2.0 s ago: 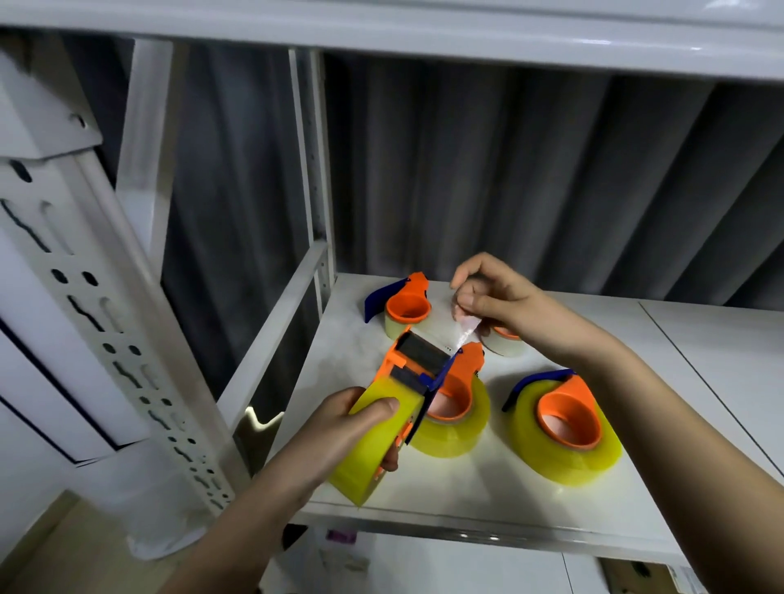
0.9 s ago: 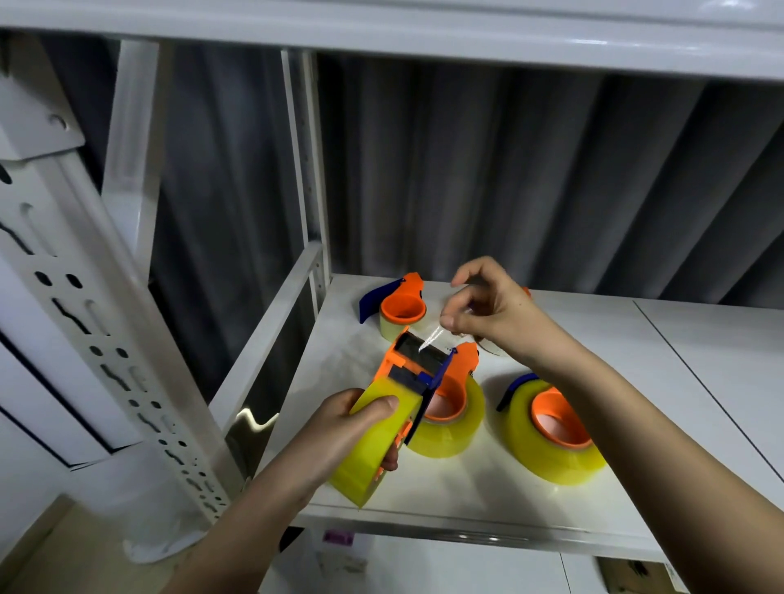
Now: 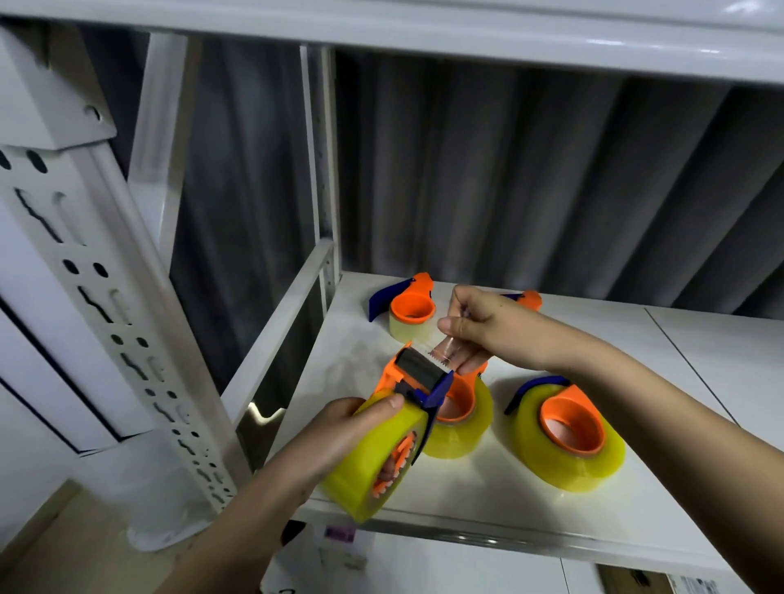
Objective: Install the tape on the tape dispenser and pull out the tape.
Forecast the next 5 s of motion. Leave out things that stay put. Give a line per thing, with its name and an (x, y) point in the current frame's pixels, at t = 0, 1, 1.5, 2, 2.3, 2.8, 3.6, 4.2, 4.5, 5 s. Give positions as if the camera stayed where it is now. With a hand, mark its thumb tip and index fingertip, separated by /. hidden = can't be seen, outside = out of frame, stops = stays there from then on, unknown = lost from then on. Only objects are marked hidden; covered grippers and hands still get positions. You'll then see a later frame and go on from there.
orange and blue dispenser with yellow tape: (386, 431) (369, 424) (356, 428) (361, 426) stops
left hand: (402, 393)/(408, 413) (372, 392)/(379, 401) (357, 393)/(361, 405) (368, 329)/(350, 315) (385, 312)/(392, 314) (386, 297)/(399, 305) (384, 297)/(391, 305) (382, 297)/(387, 303) (380, 296)/(384, 302) (377, 282)/(391, 302)
right hand: (434, 318)/(453, 325) (413, 310)/(407, 321) (382, 309)/(397, 314) (381, 307)/(396, 315) (383, 308)/(396, 317) (382, 306)/(399, 312) (396, 292)/(404, 289) (396, 291)/(394, 303) (398, 284)/(393, 309) (387, 296)/(395, 312)

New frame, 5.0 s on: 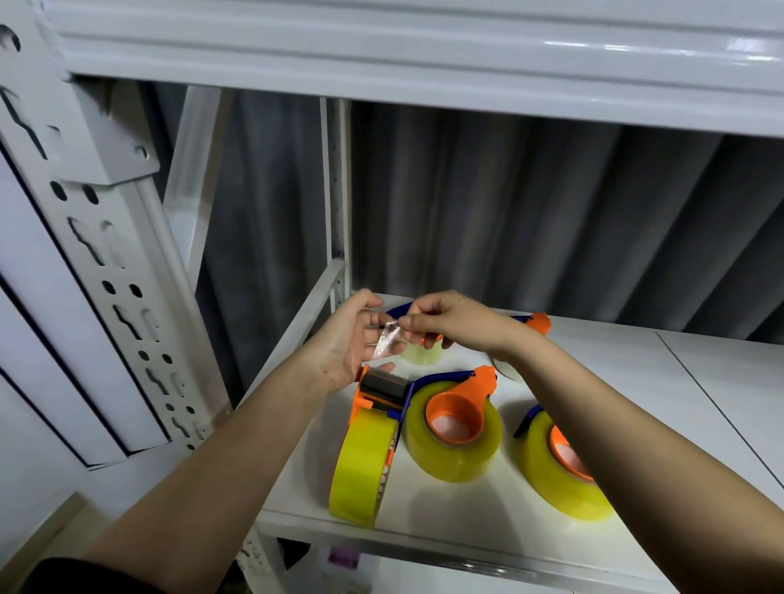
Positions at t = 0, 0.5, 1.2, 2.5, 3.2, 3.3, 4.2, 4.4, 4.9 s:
left hand: (389, 304)/(402, 323) (393, 317)/(403, 333) (388, 327)/(382, 334) (390, 330)/(400, 337) (387, 329)/(397, 336) (386, 328)/(396, 334) (374, 322)/(378, 327) (379, 332)/(383, 348) (380, 341)/(376, 349)
right hand: (399, 318)/(406, 333) (394, 320)/(398, 336) (422, 334)/(411, 313) (403, 336)/(395, 340) (414, 324)/(408, 336) (403, 328)/(405, 340) (394, 339)/(385, 347) (393, 345)/(389, 352) (398, 334)/(394, 350)

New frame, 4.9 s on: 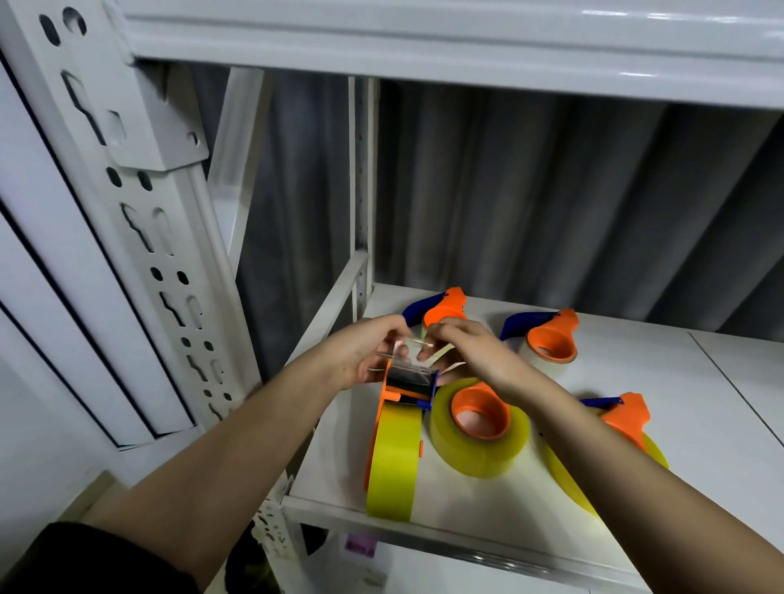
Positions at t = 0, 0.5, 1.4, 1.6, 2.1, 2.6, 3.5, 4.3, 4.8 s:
orange and blue dispenser with yellow tape: (397, 437) (397, 439) (395, 441) (396, 441) (396, 440) (398, 439) (390, 420) (400, 414) (408, 417)
left hand: (409, 334)/(406, 342) (409, 338)/(406, 345) (415, 335)/(414, 348) (418, 340)/(409, 354) (416, 352)/(413, 360) (369, 367)/(371, 367) (373, 396)/(376, 400) (388, 377)/(394, 389) (393, 380)/(402, 393)
right hand: (428, 326)/(424, 343) (420, 326)/(426, 330) (419, 342)/(419, 351) (418, 350)/(417, 359) (419, 360)/(412, 367) (422, 363)/(420, 372) (410, 349)/(403, 354) (459, 336)/(420, 341) (455, 315)/(407, 346)

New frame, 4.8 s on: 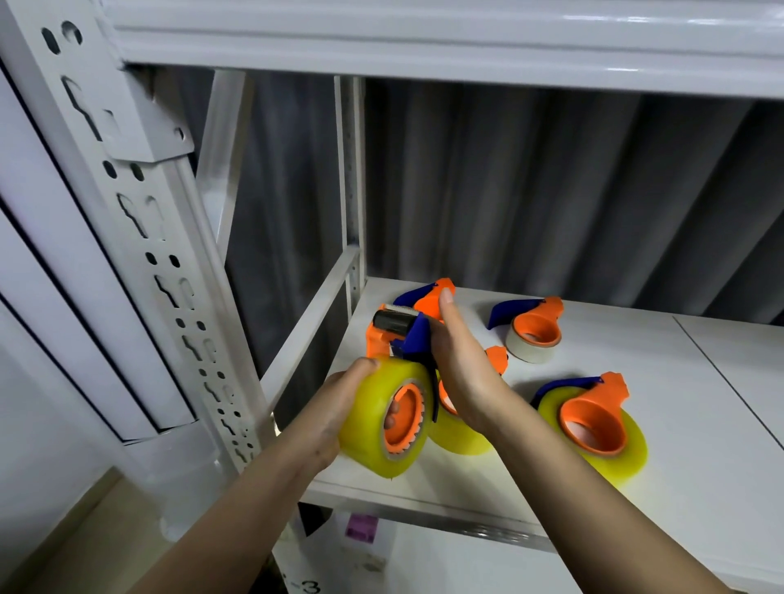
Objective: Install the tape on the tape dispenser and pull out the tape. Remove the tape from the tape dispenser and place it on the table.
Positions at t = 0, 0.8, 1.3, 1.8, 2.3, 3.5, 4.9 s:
orange and blue dispenser with yellow tape: (392, 394) (388, 392) (379, 371) (371, 349) (377, 360) (357, 378) (356, 388)
left hand: (378, 361)/(388, 374) (379, 359)/(385, 371) (376, 340)/(386, 356) (390, 335)/(382, 333) (392, 387)/(383, 362) (386, 417)/(384, 384) (563, 341)/(555, 327)
right hand: (433, 297)/(390, 328) (434, 289)/(387, 324) (447, 310)/(421, 322) (386, 357)/(388, 334) (392, 355)/(380, 357) (410, 423)/(397, 395) (600, 341)/(594, 323)

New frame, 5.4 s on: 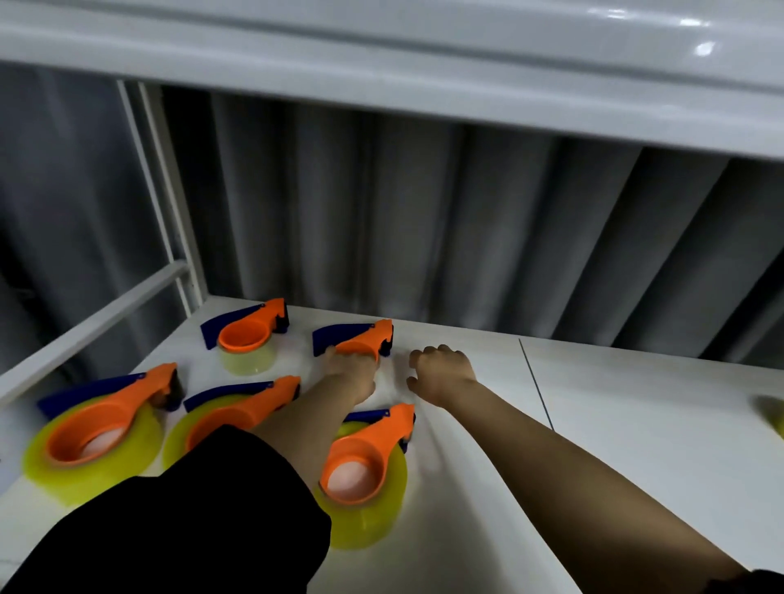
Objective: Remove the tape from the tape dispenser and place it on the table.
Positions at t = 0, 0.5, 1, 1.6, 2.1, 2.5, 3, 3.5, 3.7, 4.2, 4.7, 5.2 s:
orange and blue tape dispenser: (361, 339) (356, 304) (279, 324) (258, 310) (270, 308) (281, 308) (287, 297) (289, 295) (279, 280) (285, 271) (292, 262) (292, 265)
thin whitish tape roll: hidden (347, 331) (205, 357) (139, 347) (171, 346) (180, 345) (177, 337) (158, 338) (163, 336) (190, 330) (207, 327) (207, 325)
left hand: (369, 373)/(369, 351) (352, 329)/(356, 322) (246, 330)/(278, 337) (213, 317)/(238, 333) (242, 313)/(259, 321) (246, 310)/(271, 317) (249, 305)/(268, 309) (243, 305)/(251, 319) (221, 288)/(245, 301) (225, 281)/(250, 292) (238, 288)/(257, 283) (235, 300)/(256, 302)
right hand: (411, 370)/(415, 357) (346, 351)/(382, 311) (229, 360)/(280, 323) (189, 369)/(251, 312) (222, 352)/(260, 310) (208, 352)/(277, 297) (216, 340)/(263, 294) (201, 349)/(266, 283) (229, 308)/(283, 280) (232, 325)/(274, 289) (265, 292)/(269, 299) (260, 305)/(276, 293)

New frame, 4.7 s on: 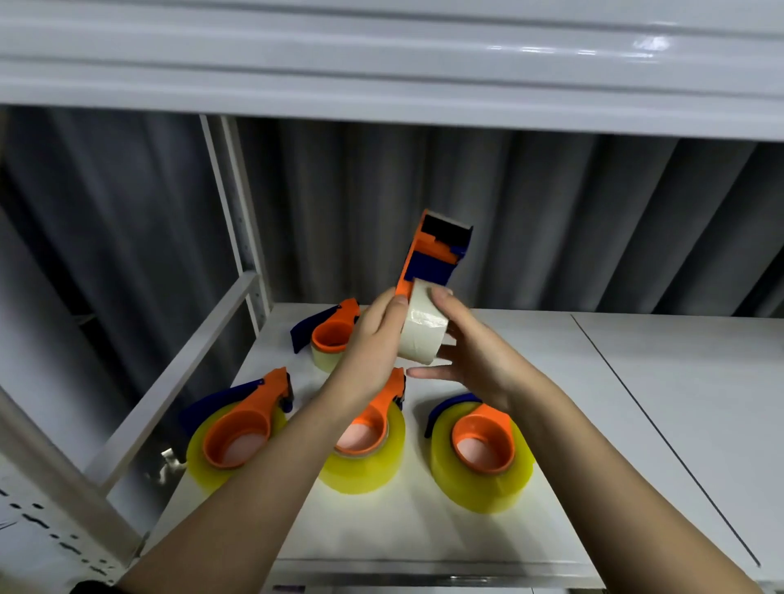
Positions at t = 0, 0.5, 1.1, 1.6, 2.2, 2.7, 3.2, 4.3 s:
orange and blue tape dispenser: (429, 261) (422, 264) (408, 283) (399, 289) (411, 291) (407, 306) (408, 318) (434, 343)
thin whitish tape roll: (424, 322) (420, 320) (417, 331) (417, 324) (429, 325) (436, 323) (484, 316) (480, 327)
left hand: (406, 288)/(430, 282) (396, 299)/(417, 299) (390, 290)/(401, 294) (389, 295)/(400, 297) (395, 292)/(405, 290) (393, 294)/(402, 296) (396, 293)/(407, 302) (431, 332)/(433, 338)
right hand: (430, 289)/(410, 296) (422, 301)/(415, 290) (421, 292)/(418, 294) (415, 300)/(416, 286) (432, 299)/(442, 277) (423, 334)/(437, 279) (468, 328)/(494, 281) (460, 335)/(480, 297)

